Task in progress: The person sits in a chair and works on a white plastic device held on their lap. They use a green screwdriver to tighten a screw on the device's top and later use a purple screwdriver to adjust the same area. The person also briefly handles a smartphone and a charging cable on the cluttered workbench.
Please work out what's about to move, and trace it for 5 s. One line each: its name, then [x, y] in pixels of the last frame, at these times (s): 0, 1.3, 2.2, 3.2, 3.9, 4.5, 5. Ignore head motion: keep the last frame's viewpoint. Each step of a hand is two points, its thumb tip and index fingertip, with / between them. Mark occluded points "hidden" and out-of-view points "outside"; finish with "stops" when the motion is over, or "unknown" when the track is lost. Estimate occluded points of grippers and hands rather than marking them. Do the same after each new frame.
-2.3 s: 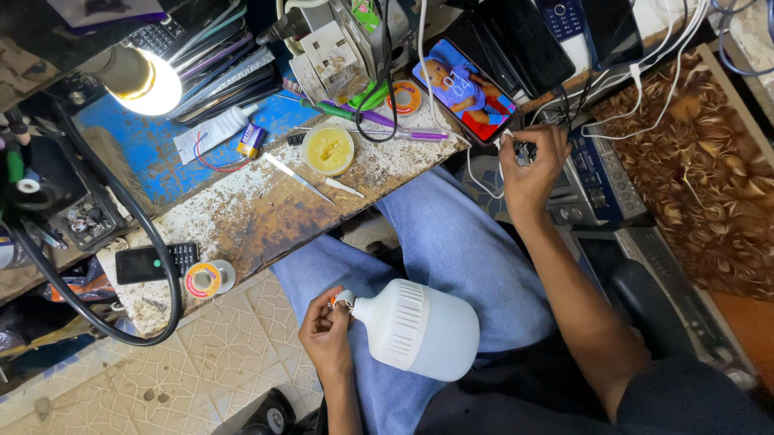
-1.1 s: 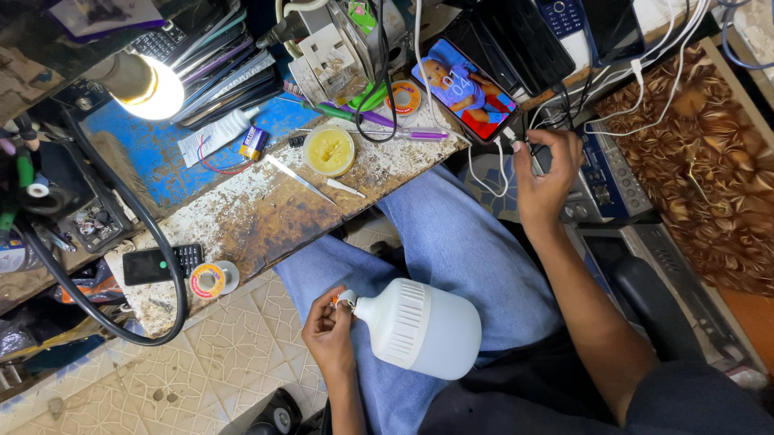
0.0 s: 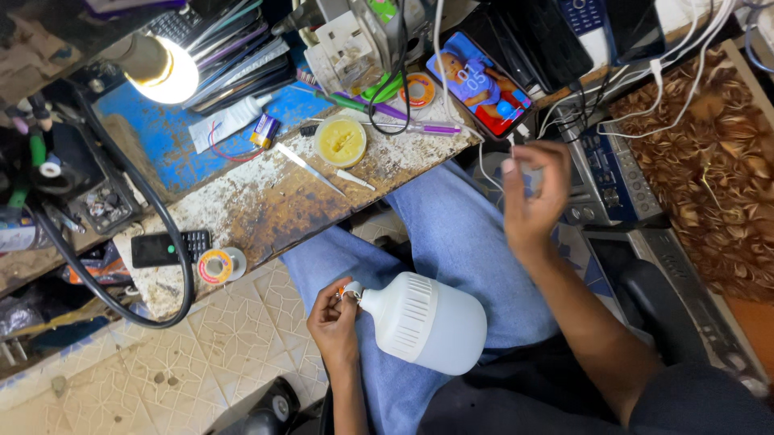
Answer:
white plastic LED bulb: [424, 323] [427, 324] [408, 329] [404, 336] [404, 334] [408, 333] [411, 333]
metal tweezers: [310, 169] [303, 192] [348, 285] [357, 303] [351, 295] [358, 305] [362, 293]
left hand: [351, 292]/[348, 280] [351, 298]/[346, 283] [348, 296]/[342, 282] [345, 305]/[342, 286] stops
right hand: [510, 160]/[513, 152] [314, 209]/[308, 196] [314, 306]/[313, 310] [321, 321]/[320, 324] [318, 314]/[316, 318] [320, 323]/[325, 324] [333, 322]/[329, 321]

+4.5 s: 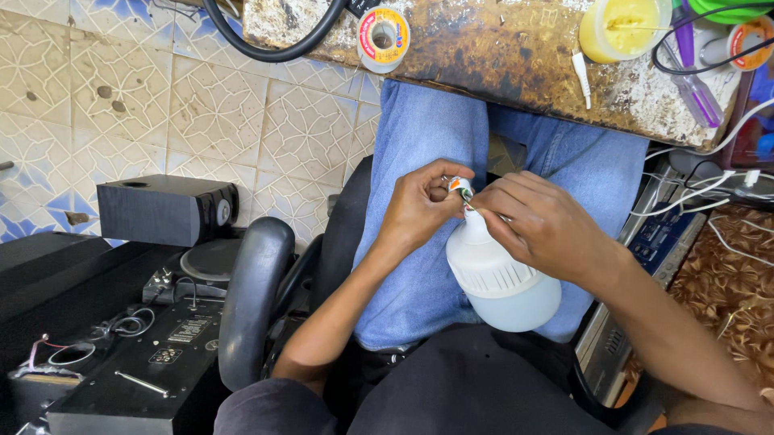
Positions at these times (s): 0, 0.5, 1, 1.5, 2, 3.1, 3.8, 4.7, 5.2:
white plastic LED bulb: [502, 271] [505, 273] [507, 270] [508, 271] [510, 269] [508, 265] stops
metal tweezers: [498, 215] [517, 206] [535, 197] [537, 195] [544, 202] hidden [570, 106] outside [556, 8]
left hand: [456, 199]/[469, 176] [456, 195]/[469, 174] [460, 194]/[474, 175] [461, 196]/[474, 174] [466, 196]/[480, 186] [465, 192]/[484, 182] [463, 188]/[477, 178] [463, 181]/[476, 170] [462, 188]/[474, 177]
right hand: [478, 208]/[475, 212] [483, 215]/[474, 210] [514, 195]/[507, 189] [514, 194]/[507, 189] [519, 198]/[507, 195] [499, 191]/[490, 197] [540, 136]/[534, 142] [560, 43]/[578, 10] outside

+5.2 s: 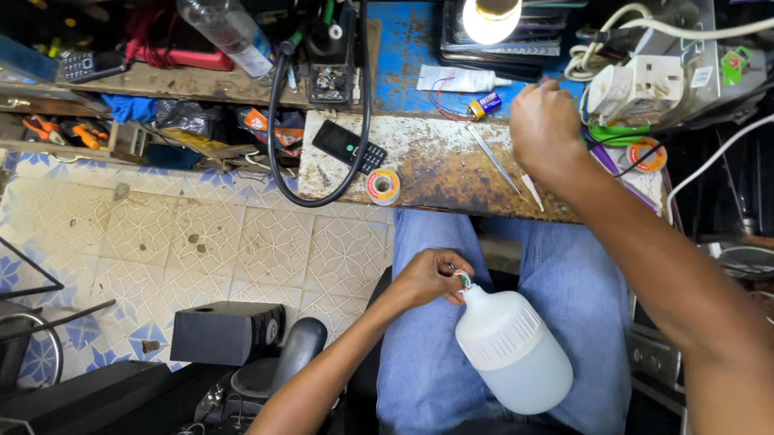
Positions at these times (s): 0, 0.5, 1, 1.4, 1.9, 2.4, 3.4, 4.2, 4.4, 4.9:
green screwdriver: [551, 104] [539, 89] [481, 111] [501, 117] [497, 126] [498, 124] [514, 204] [513, 252] [517, 244] [531, 250]
left hand: [462, 286]/[472, 276] [463, 281]/[473, 278] [459, 286]/[472, 278] [459, 285]/[471, 278] [459, 284]/[472, 278] [460, 285]/[472, 279] [464, 284]/[473, 279] [462, 287]/[475, 278] [461, 285]/[477, 263] [478, 281]/[491, 244]
right hand: [535, 108]/[536, 103] [546, 122]/[558, 94] [486, 117]/[481, 91] [500, 120]/[501, 112] [500, 117]/[504, 120] [504, 116]/[506, 120] [530, 190]/[533, 194] [529, 240]/[526, 241] [540, 232]/[536, 233] [554, 247]/[548, 246]

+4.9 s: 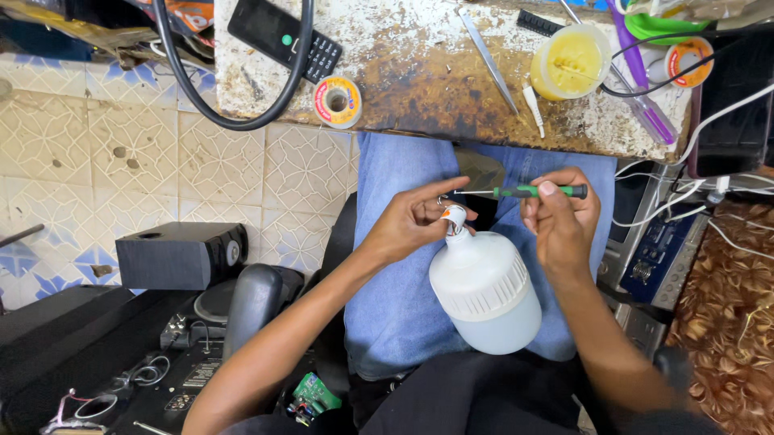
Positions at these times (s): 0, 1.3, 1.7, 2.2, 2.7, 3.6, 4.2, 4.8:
white plastic LED bulb: [484, 290] [488, 288] [488, 289] [485, 288] [478, 291] [466, 298] stops
green screwdriver: [520, 192] [518, 213] [508, 223] [518, 225] [492, 261] [449, 260] stops
left hand: [453, 225]/[472, 180] [453, 224]/[474, 193] [454, 224]/[474, 194] [454, 222]/[471, 189] [444, 219]/[459, 202] [439, 221]/[453, 203] stops
right hand: [545, 185]/[537, 182] [529, 209]/[530, 206] [512, 224]/[511, 222] [530, 226]/[532, 223] [495, 263]/[497, 260] [446, 267]/[447, 271] stops

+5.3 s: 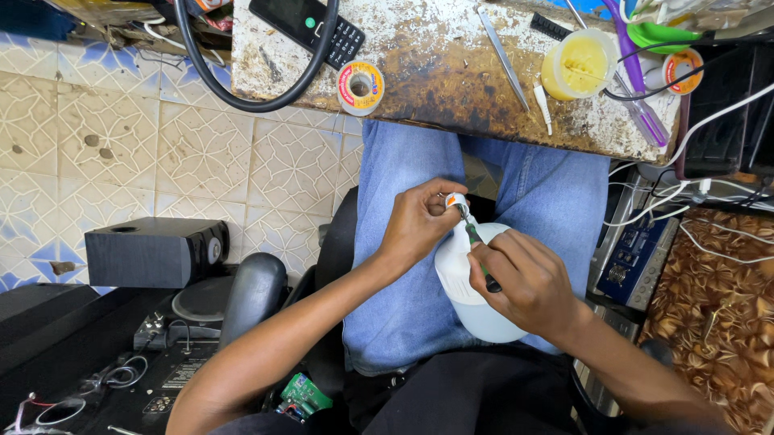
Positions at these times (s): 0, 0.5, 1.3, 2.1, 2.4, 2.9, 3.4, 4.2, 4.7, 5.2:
white plastic LED bulb: [480, 285] [485, 281] [489, 280] [492, 278] [495, 280] [496, 280] stops
green screwdriver: [475, 242] [470, 207] [472, 208] [537, 211] [530, 211] [527, 219] [538, 220] [552, 219] [544, 221] [542, 223]
left hand: [452, 214]/[464, 193] [449, 204]/[461, 189] [451, 203]/[460, 188] [462, 207]/[472, 184] [468, 211]/[481, 172] [469, 210]/[486, 184] [472, 211]/[489, 187] [469, 212]/[489, 179] [470, 213]/[488, 186] [473, 213]/[489, 189]
right hand: [473, 250]/[475, 254] [467, 212]/[490, 220] [479, 205]/[494, 209] [536, 226]/[555, 217] [525, 221]/[536, 207] [530, 231]/[539, 219] [540, 229]/[546, 218] [554, 227]/[555, 214] [546, 230]/[548, 219] [544, 232]/[549, 222]

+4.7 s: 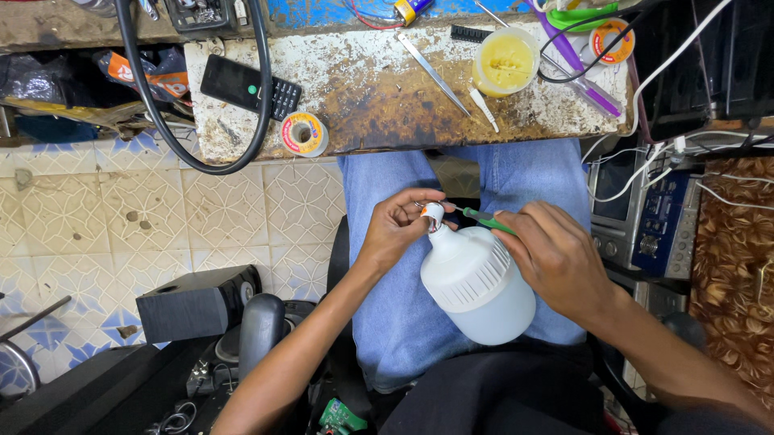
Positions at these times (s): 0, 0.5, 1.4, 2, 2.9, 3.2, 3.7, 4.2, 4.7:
white plastic LED bulb: [476, 283] [477, 283] [471, 284] [466, 286] [463, 287] stops
green screwdriver: [490, 221] [489, 223] [476, 248] [452, 249] [436, 248] stops
right hand: [494, 229]/[494, 218] [493, 231]/[495, 221] [489, 255]/[488, 258] [468, 260]/[465, 262] [454, 261]/[446, 264] [458, 268]/[445, 273] stops

